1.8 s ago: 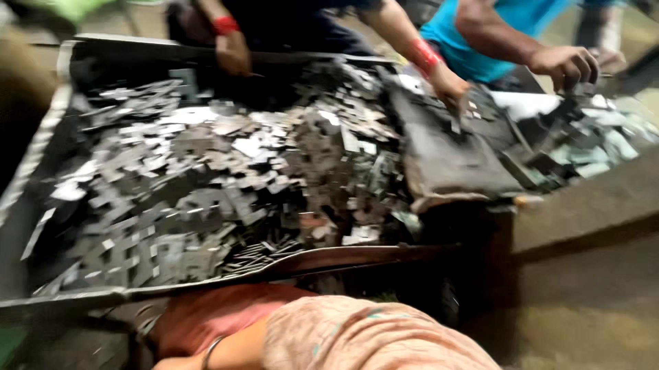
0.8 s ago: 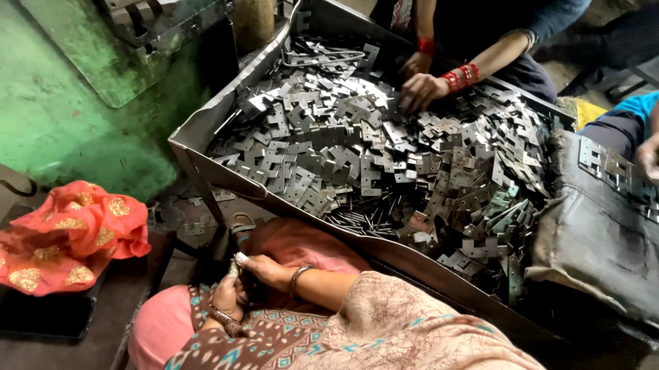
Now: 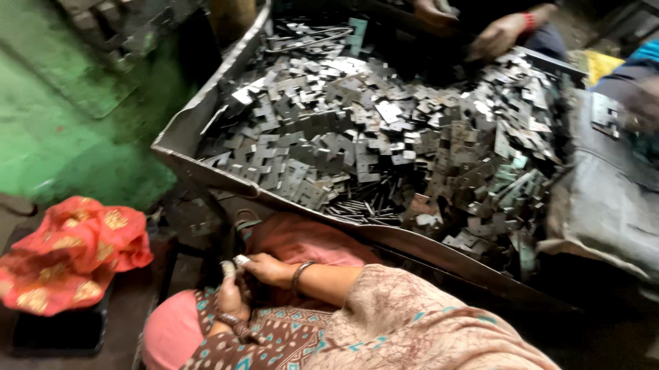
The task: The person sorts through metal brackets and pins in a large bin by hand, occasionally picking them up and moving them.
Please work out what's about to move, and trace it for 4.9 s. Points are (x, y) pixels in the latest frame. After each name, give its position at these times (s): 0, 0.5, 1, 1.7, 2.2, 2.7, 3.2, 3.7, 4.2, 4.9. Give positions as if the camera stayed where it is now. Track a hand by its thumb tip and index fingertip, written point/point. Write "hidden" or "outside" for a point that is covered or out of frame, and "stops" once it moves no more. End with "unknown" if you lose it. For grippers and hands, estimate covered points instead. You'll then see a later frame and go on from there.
steel hinge leaf: hidden hidden hidden hidden hidden hidden (325, 167) (351, 200) (356, 190) (427, 172)
brownish steel hinge leaf: hidden hidden hidden hidden (400, 214) (396, 217) (394, 210) (405, 196) (403, 198) (431, 186)
left hand: (231, 265)/(250, 263) (229, 270)/(247, 266) (235, 260)/(241, 253) (306, 205)/(313, 194) (310, 202)/(310, 188) (296, 184)/(309, 161) (321, 176)/(314, 168) (344, 206)/(351, 202) (360, 204)/(355, 193) (376, 195)/(372, 174)
right hand: (239, 260)/(238, 272) (240, 268)/(236, 266) (370, 247)/(362, 229) (405, 221)/(400, 195) (412, 225)/(402, 207) (396, 227)/(391, 213) (404, 222)/(397, 208) (422, 206)/(422, 193) (417, 212)/(414, 199) (447, 196)/(444, 177)

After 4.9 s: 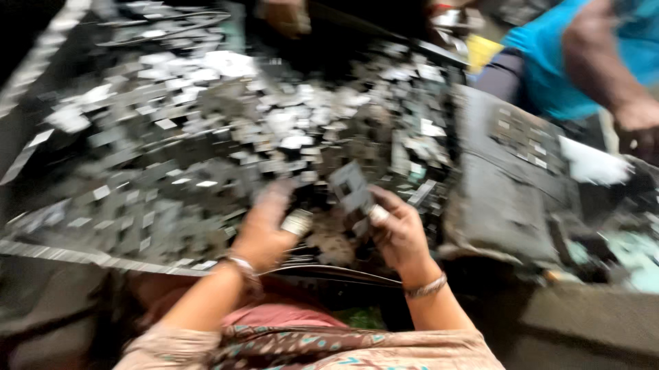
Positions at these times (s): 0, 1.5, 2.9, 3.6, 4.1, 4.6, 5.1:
steel hinge leaf: (351, 189) (368, 167) (545, 175) (516, 201) (516, 201) (516, 201) hidden
brownish steel hinge leaf: (356, 206) (369, 175) (545, 179) (516, 201) (516, 201) (516, 201) hidden
steel hinge leaf: hidden hidden hidden (213, 193) (272, 229) (279, 208) (279, 226)
dark steel hinge leaf: hidden hidden hidden (285, 229) (314, 221) (358, 223) (287, 228)
left hand: (296, 217)/(289, 189) (272, 233)/(275, 232) (274, 199)/(252, 158) (214, 180)/(215, 162) (258, 238)/(264, 232) (283, 217)/(286, 205) (273, 211)/(293, 208)
right hand: (374, 212)/(369, 189) (369, 191)/(372, 173) (536, 192)/(540, 190) (286, 244)/(290, 215) (307, 234)/(313, 215) (362, 205)/(345, 202) (304, 239)/(301, 201)

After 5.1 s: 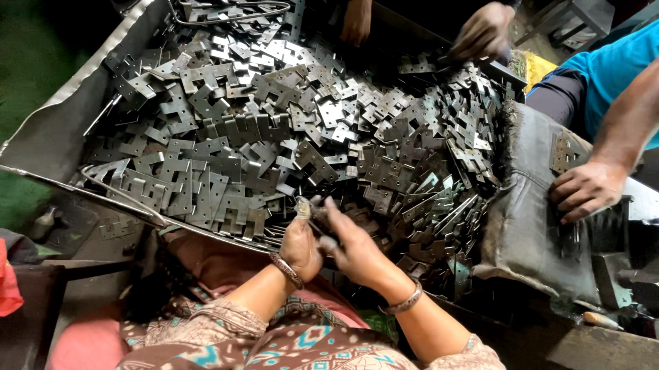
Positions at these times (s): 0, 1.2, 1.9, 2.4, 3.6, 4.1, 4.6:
steel hinge leaf: (314, 216) (589, 247) (546, 227) stops
dark steel hinge leaf: (321, 219) (589, 247) (546, 227) stops
shiny steel hinge leaf: hidden (278, 169) (322, 221) (268, 199) (313, 221) (552, 208) (582, 229)
left hand: (306, 201)/(326, 202) (270, 163)/(276, 154) (299, 229)/(305, 223) (278, 182)/(283, 179) (311, 211)/(327, 211) (308, 182)/(315, 148) (287, 187)/(296, 175)
right hand: (333, 232)/(337, 196) (571, 231)/(599, 201) (443, 222)/(441, 193) (402, 190)/(407, 179) (328, 264)/(324, 232) (530, 224)/(547, 198) (571, 218)/(583, 202)

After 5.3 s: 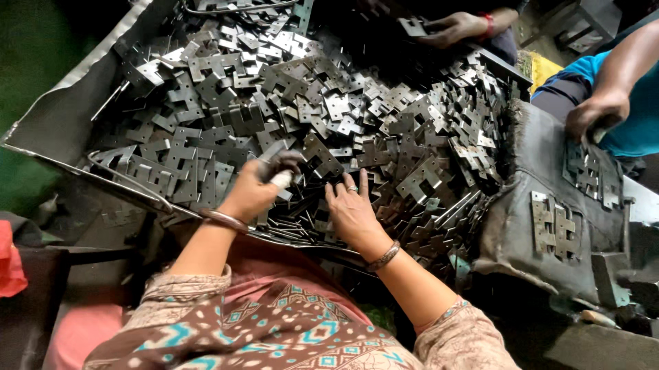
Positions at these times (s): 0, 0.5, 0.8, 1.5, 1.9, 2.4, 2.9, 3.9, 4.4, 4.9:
steel hinge leaf: (274, 161) (324, 219) (329, 204) (351, 193) (528, 191) (551, 214) (554, 228) hidden hidden hidden
shiny steel hinge leaf: hidden (417, 199) (416, 191) (356, 193) (528, 191) (551, 214) (554, 228) hidden hidden hidden
steel hinge leaf: hidden hidden hidden hidden hidden (293, 169) (302, 191) (291, 180) (323, 232) (324, 221)
dark steel hinge leaf: hidden hidden hidden hidden hidden hidden hidden (405, 192) (343, 232) (341, 217)
left hand: (281, 182)/(292, 162) (307, 224)/(314, 223) (323, 219)/(329, 208) (353, 207)/(352, 190) (289, 177)/(290, 157) (297, 173)/(298, 163) (291, 198)/(299, 193) (308, 192)/(306, 180) (333, 219)/(346, 214) (332, 208)/(353, 210)
right hand: (337, 212)/(331, 183) (426, 202)/(428, 194) (445, 209)/(444, 205) (368, 222)/(369, 195) (530, 203)/(543, 190) (532, 204)/(536, 201) (344, 235)/(340, 225) (421, 185)/(420, 178) (369, 251)/(352, 237) (338, 254)/(338, 223)

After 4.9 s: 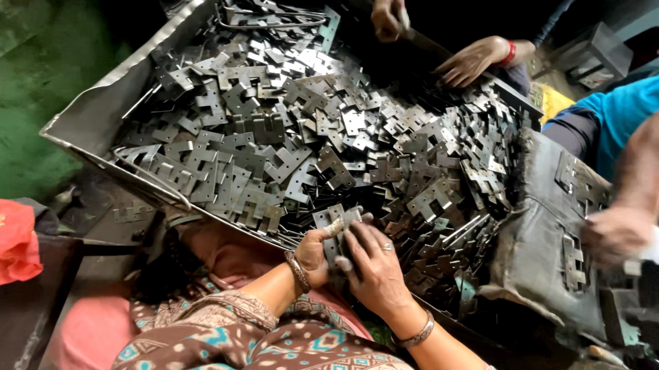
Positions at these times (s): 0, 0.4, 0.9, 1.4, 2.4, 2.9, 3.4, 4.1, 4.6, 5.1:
steel hinge leaf: (332, 231) (340, 228) (535, 235) (565, 256) (565, 256) hidden hidden hidden hidden hidden
dark steel hinge leaf: (348, 228) (346, 231) (535, 235) (565, 256) (565, 256) hidden hidden hidden hidden hidden
shiny steel hinge leaf: hidden hidden hidden hidden (317, 215) (294, 202) (332, 234) (551, 227) (573, 259) (573, 259)
steel hinge leaf: hidden hidden hidden hidden (415, 154) (432, 207) (338, 239) (551, 227) (573, 259) (573, 259)
steel hinge leaf: hidden hidden hidden hidden hidden hidden hidden hidden (294, 186) (292, 167)
left hand: (339, 219)/(360, 223) (352, 228)/(352, 217) (284, 214)/(273, 186) (277, 224)/(271, 201) (312, 212)/(309, 213) (310, 189)/(312, 189) (333, 221)/(346, 216) (300, 203)/(310, 196) (286, 192)/(280, 173) (267, 180)/(259, 153)
right hand: (343, 264)/(346, 233) (349, 254)/(352, 221) (543, 246)/(556, 229) (494, 223)/(511, 207) (412, 162)/(411, 152) (452, 214)/(447, 189) (349, 259)/(351, 230) (548, 244)/(570, 220) (516, 218)/(531, 201) (408, 184)/(413, 168)

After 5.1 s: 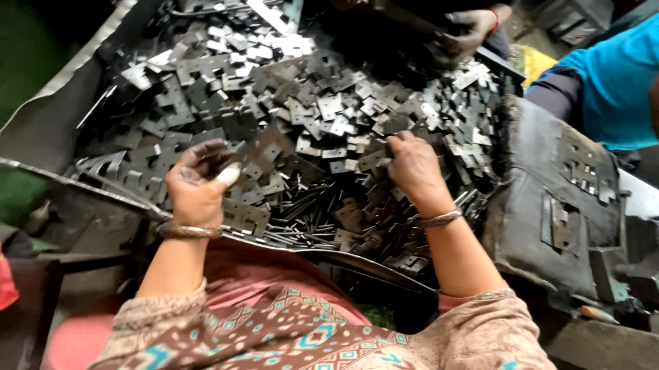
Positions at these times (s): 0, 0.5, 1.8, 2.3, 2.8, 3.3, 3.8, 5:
steel hinge leaf: (259, 154) (303, 195) (324, 224) (487, 179) (525, 209) (534, 199) hidden hidden
steel hinge leaf: hidden hidden hidden hidden (269, 195) (254, 127) (224, 123) (312, 182)
left hand: (236, 170)/(224, 142) (303, 202)/(304, 184) (306, 197)/(337, 202) (278, 215)/(284, 191) (247, 206)/(258, 195) (248, 156)/(223, 118) (229, 155)/(219, 122) (305, 187)/(307, 181)
right hand: (388, 161)/(391, 144) (447, 133)/(453, 113) (340, 272)/(333, 236) (485, 202)/(492, 173) (522, 218)/(534, 192) (429, 180)/(409, 152) (449, 167)/(455, 151) (442, 185)/(444, 173)

